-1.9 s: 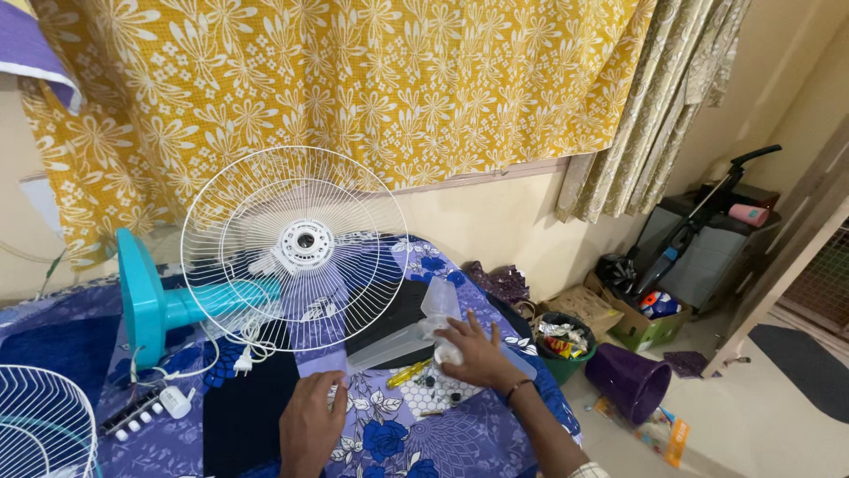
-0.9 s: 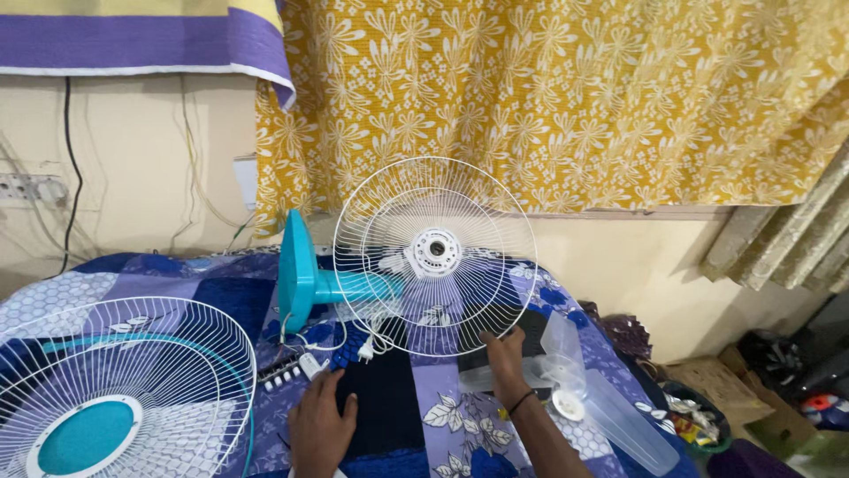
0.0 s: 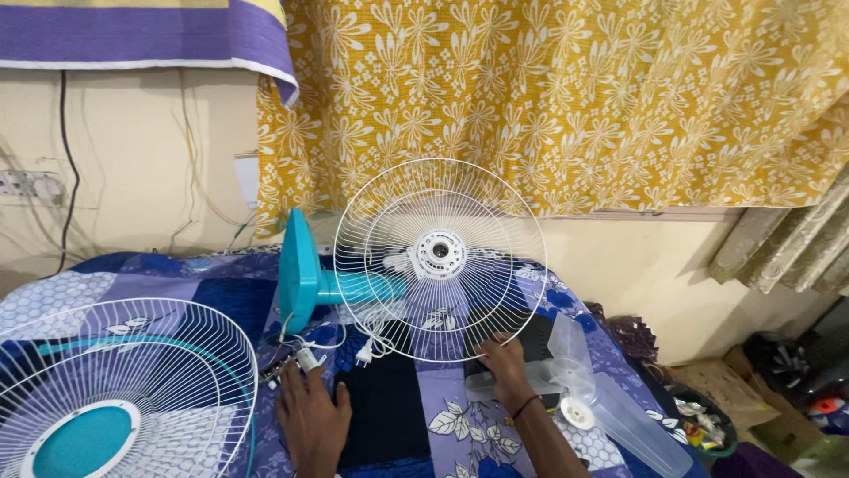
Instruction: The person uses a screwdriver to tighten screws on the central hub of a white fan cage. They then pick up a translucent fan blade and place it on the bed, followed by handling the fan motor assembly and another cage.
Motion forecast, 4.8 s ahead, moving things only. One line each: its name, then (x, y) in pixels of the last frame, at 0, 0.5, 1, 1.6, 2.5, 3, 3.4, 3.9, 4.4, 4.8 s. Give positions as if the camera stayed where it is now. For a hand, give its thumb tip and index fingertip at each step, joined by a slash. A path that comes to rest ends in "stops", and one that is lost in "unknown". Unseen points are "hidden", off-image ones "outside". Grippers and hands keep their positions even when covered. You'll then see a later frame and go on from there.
white fan cage with motor: (439, 256) (442, 265) (444, 268) (457, 296) (462, 313) (469, 318) (467, 313) (469, 317) (458, 333) (460, 333)
teal fan base: (316, 280) (316, 280) (316, 280) (322, 294) (319, 300) (310, 294) (309, 309) (311, 311) (316, 324) (330, 323)
left hand: (341, 386)/(314, 367) (334, 381)/(313, 365) (330, 381)/(315, 368) (323, 377)/(308, 365) (363, 345)/(344, 346) (353, 330)/(350, 327) (358, 350)/(358, 351) (355, 352)/(348, 344) (356, 374)/(349, 364) (343, 393)/(338, 382)
right hand: (485, 344)/(493, 335) (488, 354)/(496, 334) (485, 368)/(497, 342) (518, 405)/(526, 368) (556, 399)/(550, 378) (554, 416)/(548, 395) (554, 399)/(544, 380) (558, 404)/(548, 382) (564, 405)/(554, 397) (572, 407)/(557, 400)

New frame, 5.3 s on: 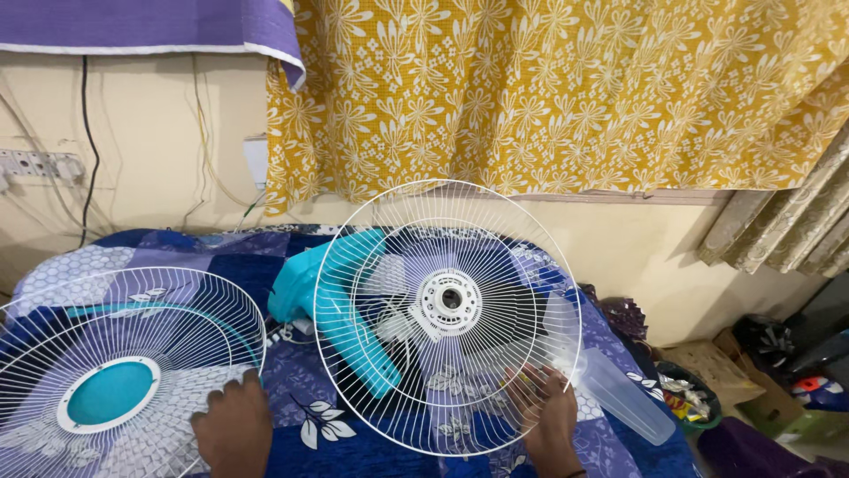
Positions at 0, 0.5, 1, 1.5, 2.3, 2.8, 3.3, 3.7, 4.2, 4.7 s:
white fan cage with motor: (448, 304) (454, 301) (451, 306) (452, 305) (468, 301) (461, 305) (457, 312) (463, 313) (467, 317) (475, 309)
teal fan base: (329, 297) (329, 297) (329, 297) (329, 297) (325, 281) (297, 288) (317, 285) (320, 283) (306, 286) (282, 301)
white fan cage with teal center: (119, 377) (115, 349) (120, 350) (135, 348) stops
left hand: (254, 399)/(245, 386) (231, 391)/(220, 381) (247, 380)/(227, 369) (273, 364)/(250, 328) (371, 335)/(366, 332) (349, 327)/(346, 321) (370, 336)/(381, 330) (370, 333)/(385, 329) (346, 330)/(357, 329) (345, 319)/(339, 312)
right hand: (557, 376)/(543, 367) (562, 380)/(540, 369) (560, 383)/(536, 370) (560, 380)/(535, 369) (569, 388)/(544, 376) (563, 387)/(540, 378) (556, 390)/(575, 385) (464, 341)/(488, 303) (444, 327)/(445, 306) (474, 299)/(483, 275)

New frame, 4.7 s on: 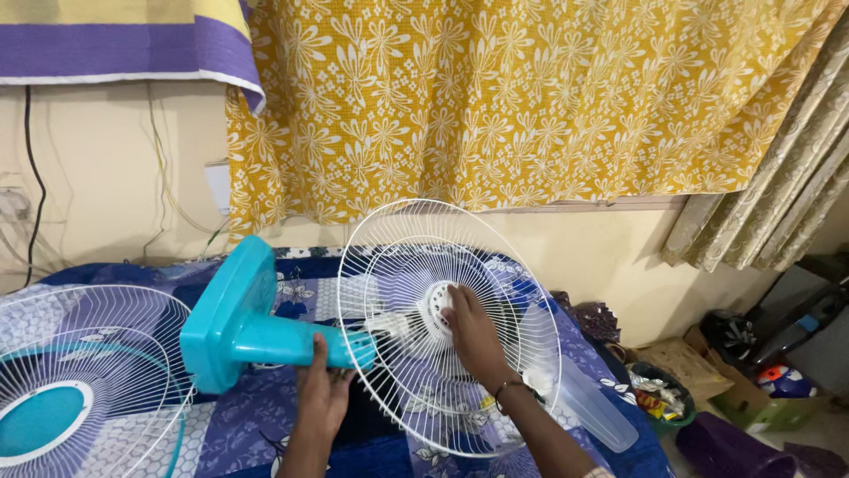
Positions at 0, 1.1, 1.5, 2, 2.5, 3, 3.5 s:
white fan cage with motor: (444, 319) (449, 324) (423, 287) (386, 281) stops
teal fan base: (255, 327) (257, 341) (264, 341) (274, 349) (270, 364) (267, 368) (254, 371)
left hand: (320, 340)/(314, 335) (340, 336)/(330, 336) (339, 334)/(319, 341) (327, 365)/(283, 363) (332, 392)/(258, 395) (350, 400)/(363, 353) (353, 388)/(363, 350)
right hand: (445, 311)/(451, 288) (428, 439)/(422, 410) (473, 321)/(475, 283) (444, 309)/(477, 261) (403, 344)/(392, 321) (379, 351)/(363, 327) (384, 344)/(378, 332)

